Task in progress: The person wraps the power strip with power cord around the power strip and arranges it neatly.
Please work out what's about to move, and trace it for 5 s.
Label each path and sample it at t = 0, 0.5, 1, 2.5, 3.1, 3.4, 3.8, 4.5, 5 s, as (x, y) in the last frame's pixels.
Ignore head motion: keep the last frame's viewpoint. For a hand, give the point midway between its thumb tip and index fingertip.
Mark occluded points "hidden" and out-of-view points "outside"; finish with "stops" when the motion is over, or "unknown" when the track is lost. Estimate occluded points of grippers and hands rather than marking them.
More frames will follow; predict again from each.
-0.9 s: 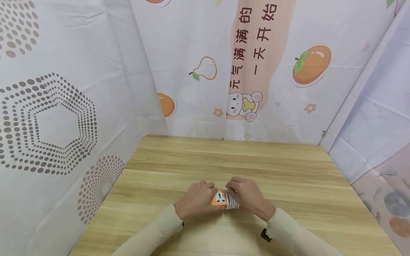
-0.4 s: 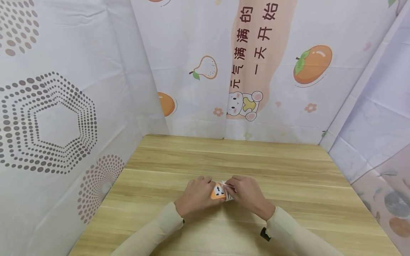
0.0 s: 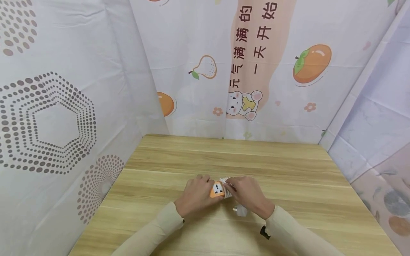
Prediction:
orange power strip with white cord: (220, 189) (216, 182) (216, 180) (213, 176) (214, 173) (216, 175) (216, 175) (216, 182) (214, 186)
left hand: (215, 195) (211, 189) (214, 191) (211, 181) (211, 179) (213, 179) (216, 181) (215, 188) (212, 191)
right hand: (224, 188) (224, 191) (222, 195) (218, 190) (220, 180) (222, 180) (222, 182) (223, 192) (223, 195)

